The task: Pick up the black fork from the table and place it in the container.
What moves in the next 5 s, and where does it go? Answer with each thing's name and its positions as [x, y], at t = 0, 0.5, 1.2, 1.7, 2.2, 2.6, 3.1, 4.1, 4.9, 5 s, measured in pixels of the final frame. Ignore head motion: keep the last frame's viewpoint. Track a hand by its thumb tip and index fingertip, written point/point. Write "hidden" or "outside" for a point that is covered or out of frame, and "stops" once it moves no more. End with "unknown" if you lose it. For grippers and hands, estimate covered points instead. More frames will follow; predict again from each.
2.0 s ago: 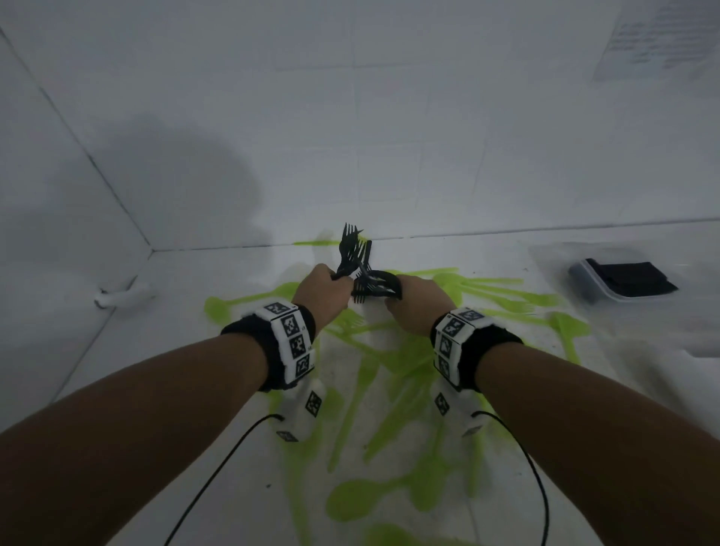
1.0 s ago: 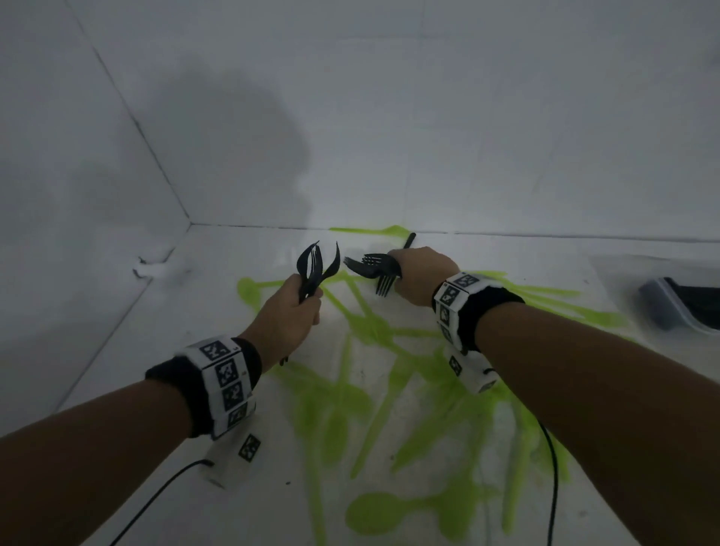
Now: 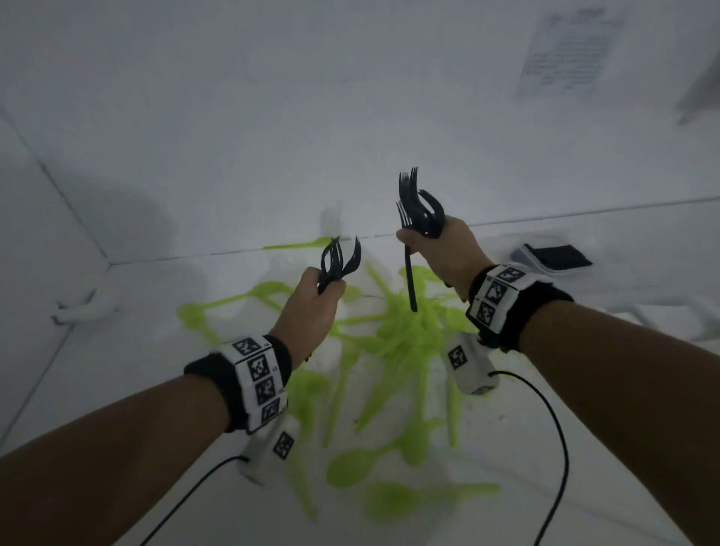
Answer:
bunch of black plastic forks: [332, 274] [441, 308] [493, 340] [489, 327] [489, 319] [476, 313] [483, 312] [472, 307] [473, 299] [469, 297]
bunch of black plastic forks: [422, 220] [517, 301] [543, 304] [559, 291] [530, 295] [545, 290] [540, 292] [532, 287] [527, 290] [532, 288]
left hand: [339, 280]/[333, 290] [447, 320]/[445, 318] [512, 324]/[516, 329] [504, 324]/[508, 324] [504, 324]/[516, 306] [495, 308]/[492, 307] [497, 315]/[507, 309] [490, 307]/[495, 315] [493, 303]/[502, 315] [490, 299]/[487, 315]
right hand: [402, 232]/[409, 240] [486, 311]/[494, 319] [516, 305]/[505, 315] [525, 289]/[523, 299] [509, 291]/[495, 299] [521, 282]/[515, 294] [515, 286]/[506, 295] [510, 285]/[497, 292] [502, 286]/[489, 294] [512, 283]/[502, 295]

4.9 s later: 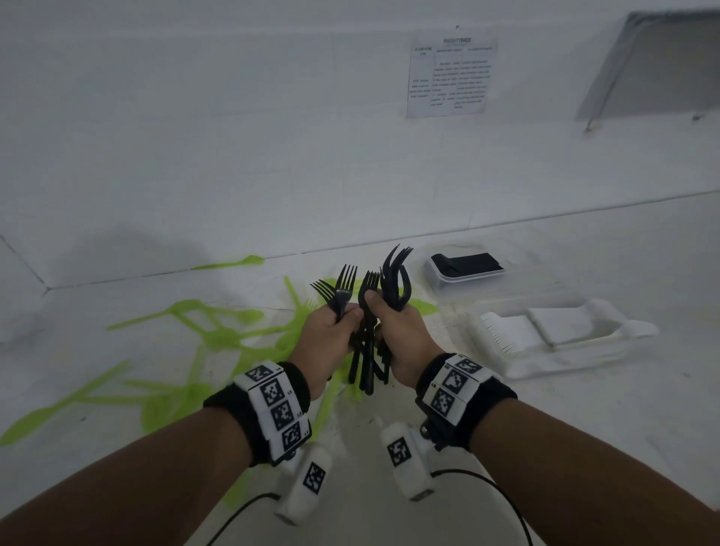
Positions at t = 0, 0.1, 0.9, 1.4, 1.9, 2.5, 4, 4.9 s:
bunch of black plastic forks: [339, 306] [336, 304] [344, 313] [336, 296] [365, 333] [324, 323] [323, 319] [309, 323]
bunch of black plastic forks: [393, 296] [399, 294] [390, 299] [397, 294] [390, 299] [399, 291] [367, 304] [359, 301]
left hand: [358, 309]/[367, 321] [354, 306]/[356, 321] [357, 321]/[375, 305] [328, 300]/[338, 299] [364, 316]/[367, 314] [326, 310]/[327, 302] [333, 306]/[334, 290] [308, 319]/[309, 295]
right hand: [369, 293]/[358, 301] [380, 290]/[370, 301] [367, 299]/[355, 304] [374, 292]/[368, 303] [367, 299]/[354, 304] [386, 291]/[389, 289] [342, 312]/[335, 302] [348, 317]/[356, 312]

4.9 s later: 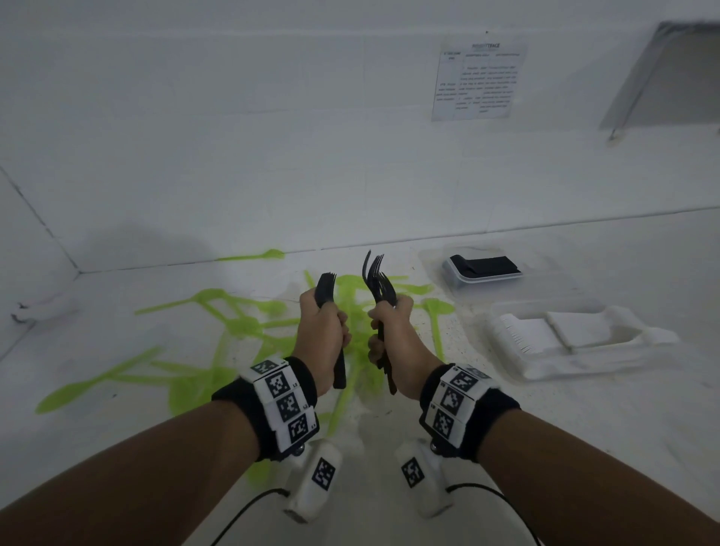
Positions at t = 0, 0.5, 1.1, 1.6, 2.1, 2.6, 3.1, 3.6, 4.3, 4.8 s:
bunch of black plastic forks: [332, 315] [340, 308] [340, 321] [339, 325] [341, 320] [337, 318] [326, 320] [339, 297] [480, 265] [508, 254]
bunch of black plastic forks: [382, 296] [373, 312] [362, 312] [360, 301] hidden hidden hidden hidden hidden hidden
left hand: [332, 311]/[333, 288] [346, 300]/[342, 283] [343, 305]/[341, 288] [346, 310]/[340, 287] [345, 302]/[347, 277] [342, 297]/[342, 272] [330, 297]/[318, 282] [325, 298]/[328, 279] [470, 272]/[469, 259] [476, 244]/[476, 228]
right hand: [371, 311]/[378, 306] [362, 317]/[348, 298] [352, 319]/[339, 319] [373, 310]/[361, 304] [354, 303]/[339, 292] [348, 309]/[337, 292] [337, 303]/[336, 293] [353, 309]/[356, 298] [482, 276]/[475, 264] [512, 260]/[506, 252]

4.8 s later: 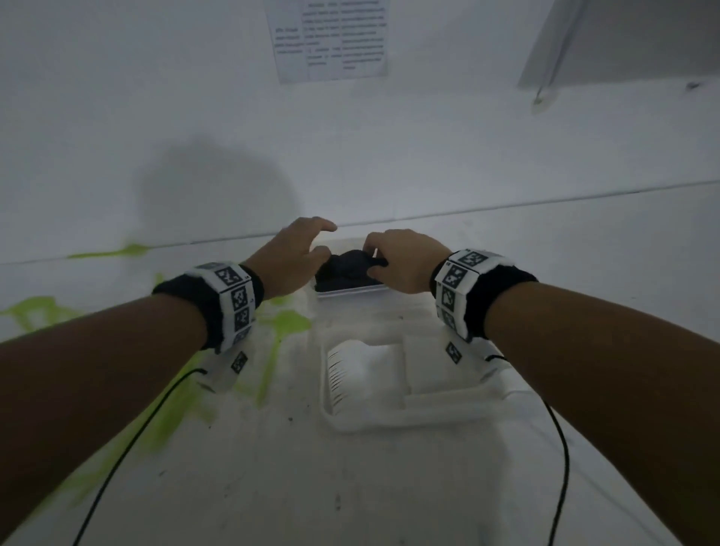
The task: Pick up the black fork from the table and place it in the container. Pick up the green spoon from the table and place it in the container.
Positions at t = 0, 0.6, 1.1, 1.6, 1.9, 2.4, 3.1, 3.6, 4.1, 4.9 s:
bunch of black plastic forks: [352, 266] [351, 269] [344, 268] [336, 273] [340, 269] [366, 270] [357, 271] stops
left hand: [323, 250]/[333, 227] [345, 286]/[349, 245] [345, 285]/[350, 251] [346, 280]/[355, 245] [344, 292]/[353, 246] [342, 292]/[353, 249] [300, 239]/[289, 223] [190, 317]/[171, 275] [169, 394]/[179, 349] [91, 388]/[88, 393]
right hand: [370, 269]/[370, 257] [369, 286]/[365, 281] [364, 281]/[366, 280] [359, 283]/[361, 284] [359, 284]/[361, 286] [399, 282]/[405, 268] [312, 233]/[332, 217] [209, 292]/[243, 267] [221, 388]/[243, 363] [184, 373]/[201, 364]

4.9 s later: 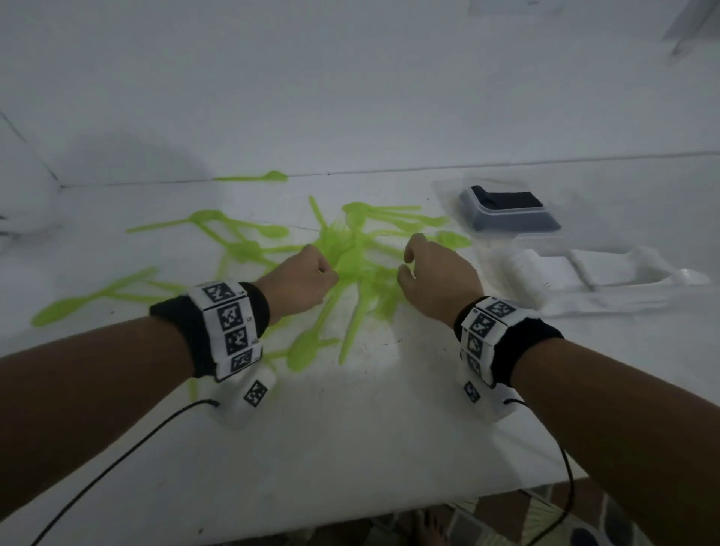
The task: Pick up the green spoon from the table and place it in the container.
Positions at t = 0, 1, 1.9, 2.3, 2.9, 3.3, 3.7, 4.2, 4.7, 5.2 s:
bunch of green plastic spoons: hidden hidden hidden [322, 234] [356, 233] [357, 225] [317, 220] [302, 238] [286, 243] [229, 273]
bunch of green plastic spoons: hidden hidden hidden hidden hidden [412, 226] [383, 208] [372, 201] [360, 207] [308, 211]
left hand: [335, 269]/[328, 275] [307, 316]/[331, 315] [343, 280]/[335, 281] [322, 244]/[318, 248] [367, 245]/[352, 248] [363, 231]/[344, 244] [322, 246]/[318, 239] [313, 252]/[298, 267] [299, 256]/[284, 273] [238, 291]/[239, 308]
right hand: [403, 265]/[412, 260] [376, 259]/[389, 243] [426, 250]/[427, 249] [422, 252]/[424, 245] [415, 259]/[417, 245] [412, 252]/[429, 236] [384, 228]/[395, 226] [394, 208]/[397, 207] [372, 225]/[376, 217] [322, 225]/[329, 223]

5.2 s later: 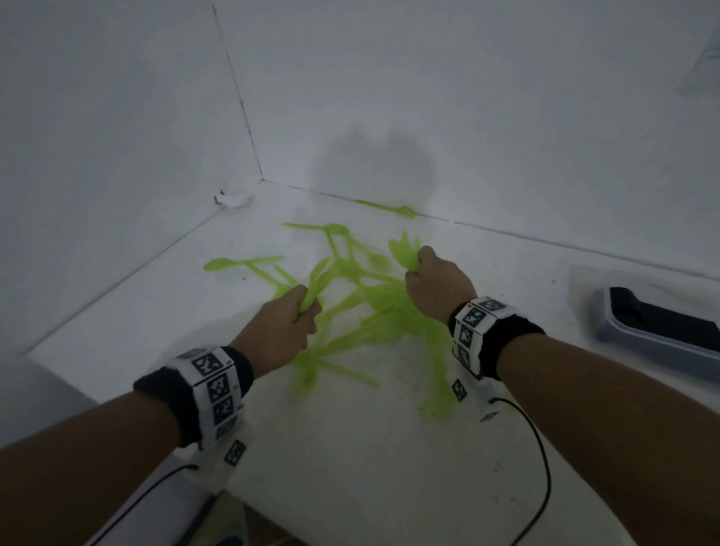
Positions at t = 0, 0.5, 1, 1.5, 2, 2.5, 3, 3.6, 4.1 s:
bunch of green plastic spoons: [316, 285] [293, 350] [321, 392] [230, 272] [247, 277] [304, 273] [382, 303] [420, 296] [450, 308]
bunch of green plastic spoons: [406, 254] [347, 308] [344, 330] [344, 330] [320, 340] [333, 307] [455, 325] [508, 321] [525, 328]
left hand: [316, 302]/[312, 315] [283, 364]/[278, 355] [287, 371]/[311, 369] [245, 281]/[243, 289] [253, 293]/[252, 296] [332, 293]/[328, 304] [398, 326]/[400, 335] [440, 319]/[440, 312] [472, 341]/[496, 341]
right hand: [413, 271]/[422, 272] [342, 317]/[365, 317] [340, 350]/[355, 347] [326, 341]/[363, 321] [325, 362]/[344, 367] [325, 320]/[307, 326] [428, 325]/[418, 336] [463, 315]/[458, 320] [480, 317]/[477, 313]

